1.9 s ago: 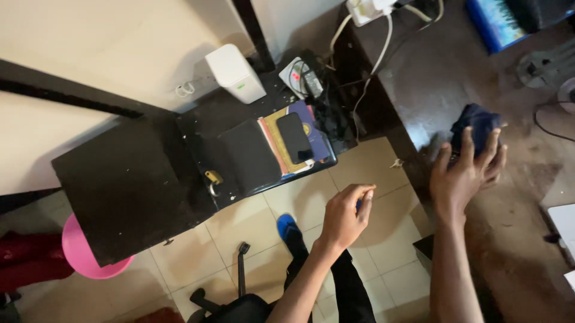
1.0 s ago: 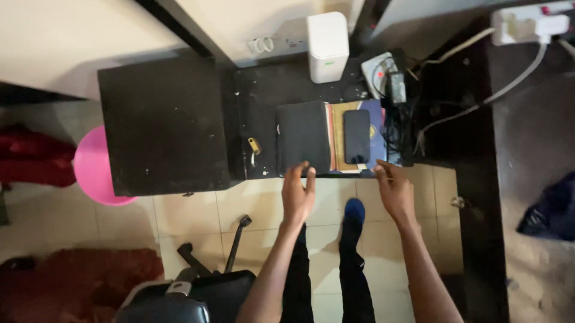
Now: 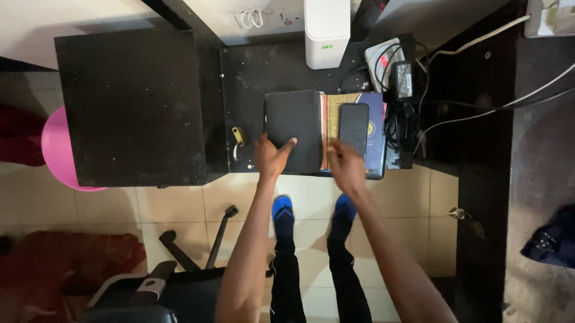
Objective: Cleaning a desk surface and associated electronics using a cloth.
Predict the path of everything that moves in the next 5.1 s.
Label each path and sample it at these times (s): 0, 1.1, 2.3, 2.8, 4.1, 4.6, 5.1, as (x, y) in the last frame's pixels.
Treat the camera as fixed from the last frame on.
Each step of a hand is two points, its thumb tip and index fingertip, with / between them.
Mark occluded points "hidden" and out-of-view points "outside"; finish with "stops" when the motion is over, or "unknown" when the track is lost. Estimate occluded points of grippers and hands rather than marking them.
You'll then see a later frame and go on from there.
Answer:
black smartphone: (353, 131) (353, 131) (358, 133) (367, 145) outside outside outside
left hand: (296, 141)/(270, 132) (299, 143)/(279, 134) (358, 144)/(345, 125) (358, 144)/(359, 139) outside outside outside
right hand: (332, 147)/(333, 139) (390, 157)/(391, 152) (377, 141)/(378, 135) (387, 150)/(382, 144) outside outside outside

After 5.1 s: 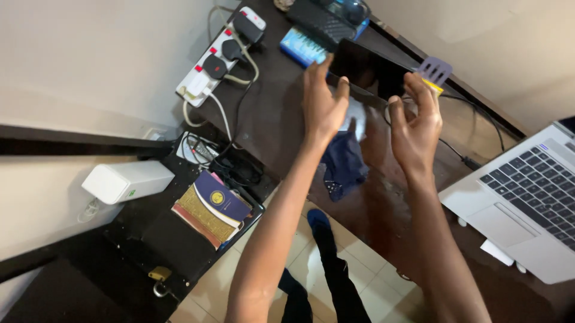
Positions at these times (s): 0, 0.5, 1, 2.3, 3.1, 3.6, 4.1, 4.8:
black smartphone: (372, 72) (292, 116) hidden hidden hidden hidden hidden hidden
stack of books, black case and laptop: (191, 229) (191, 229) (191, 229) (189, 209) (192, 211) (184, 223) (147, 254) (48, 322)
left hand: (343, 77)/(327, 55) (197, 180)/(195, 169) (104, 250)/(92, 242) (143, 242)/(145, 243) (146, 242)/(147, 250) (109, 263)/(112, 262) (51, 321)/(59, 311) outside
right hand: (394, 97)/(407, 76) (218, 171)/(217, 162) (149, 217)/(155, 205) (198, 201)/(210, 194) (190, 204)/(205, 199) (199, 213)/(215, 206) (142, 256)/(170, 233) outside/(28, 283)

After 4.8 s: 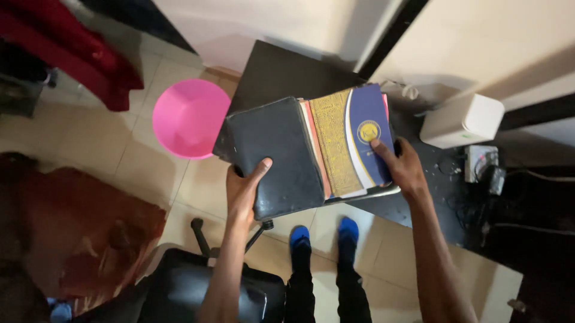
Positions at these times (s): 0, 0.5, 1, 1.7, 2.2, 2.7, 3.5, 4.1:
stack of books, black case and laptop: (310, 151) (282, 117) (272, 118) (272, 121) (297, 129) stops
brass padlock: (352, 174) (352, 174) (352, 174) (352, 174) (352, 174) (352, 174) (370, 183) (376, 182)
left hand: (269, 162)/(257, 152) (258, 149)/(252, 156) (256, 151)/(253, 166) (259, 152)/(262, 172) (280, 145)/(251, 145) (376, 182)/(373, 172) (380, 197)/(366, 187) (377, 196)/(374, 180)
right hand: (376, 142)/(385, 142) (316, 77)/(334, 64) (287, 76)/(303, 71) (293, 85)/(301, 57) (323, 95)/(322, 83) (380, 159)/(378, 150) (383, 195)/(383, 187) (382, 191)/(379, 181)

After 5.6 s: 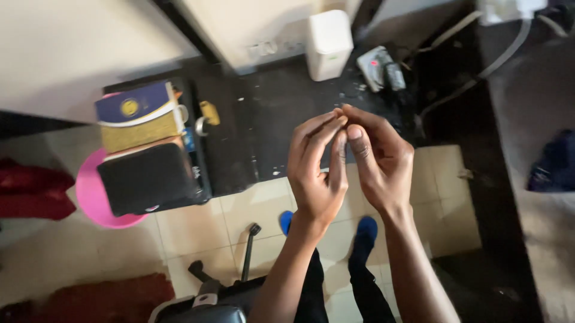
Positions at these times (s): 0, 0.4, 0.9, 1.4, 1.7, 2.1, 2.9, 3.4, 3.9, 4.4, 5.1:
dark blue cloth: (555, 166) (555, 166) (570, 160) (546, 155) (535, 151) (504, 93) outside (556, 164) outside outside (542, 240)
left hand: (341, 134)/(343, 118) (498, 164)/(522, 138) (551, 174)/outside (514, 171)/(524, 157) (502, 169)/(510, 154) (506, 142)/(502, 125) (530, 167)/(519, 149) (572, 200)/(560, 171) outside outside (537, 239)/(518, 212)
right hand: (353, 129)/(349, 109) (507, 160)/(529, 131) (557, 173)/outside (523, 160)/(550, 149) (514, 158)/(537, 145) (486, 96)/(507, 82) (557, 156)/outside (538, 178)/(555, 161) outside (549, 236)/outside outside/(557, 225)

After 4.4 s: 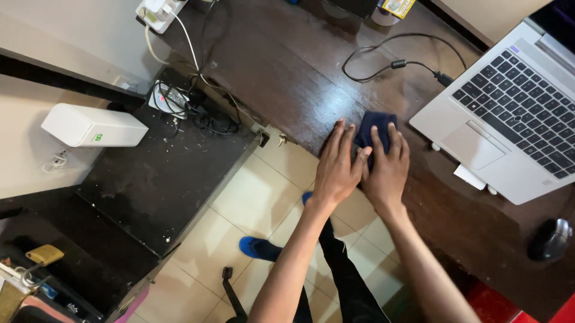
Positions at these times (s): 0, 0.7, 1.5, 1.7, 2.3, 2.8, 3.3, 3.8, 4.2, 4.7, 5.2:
dark blue cloth: (376, 134) (327, 185) (211, 249) (181, 261) (117, 287) outside outside (91, 282) (97, 233) (145, 211) (156, 199)
left hand: (367, 150)/(351, 125) (318, 188)/(306, 165) (212, 247)/(207, 233) (193, 255)/(192, 246) (126, 290)/(133, 295) outside outside (106, 284)/(101, 299) (117, 238)/(104, 231) (169, 229)/(166, 221) (181, 211)/(166, 200)
right hand: (361, 153)/(371, 131) (359, 168)/(336, 155) (235, 212)/(232, 208) (209, 243)/(211, 233) (163, 231)/(155, 226) (148, 236)/(161, 223) (119, 262)/(123, 262) (123, 240)/(128, 230) (125, 205)/(123, 195) (183, 197)/(175, 190) (171, 201)/(161, 189)

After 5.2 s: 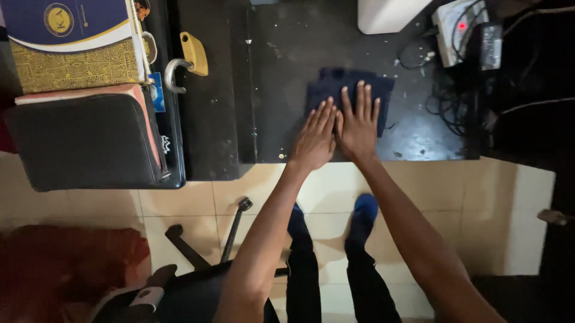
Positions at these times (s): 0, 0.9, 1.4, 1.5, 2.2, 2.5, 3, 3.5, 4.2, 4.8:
dark blue cloth: (350, 102) (297, 106) (299, 79) (297, 51) (302, 150) (342, 148) (444, 131) (421, 143) (378, 146) (392, 86)
left hand: (333, 134)/(334, 106) (319, 135)/(292, 117) (315, 121)/(292, 107) (315, 118)/(293, 103) (327, 184)/(301, 172) (370, 182)/(350, 165) (447, 164)/(442, 142) (416, 173)/(410, 146) (398, 183)/(383, 160) (394, 104)/(383, 86)
right hand: (338, 114)/(344, 91) (284, 135)/(274, 110) (290, 100)/(276, 80) (283, 75)/(274, 52) (291, 181)/(281, 164) (331, 171)/(324, 152) (428, 134)/(445, 116) (387, 143)/(416, 129) (358, 172)/(361, 144) (368, 95)/(390, 72)

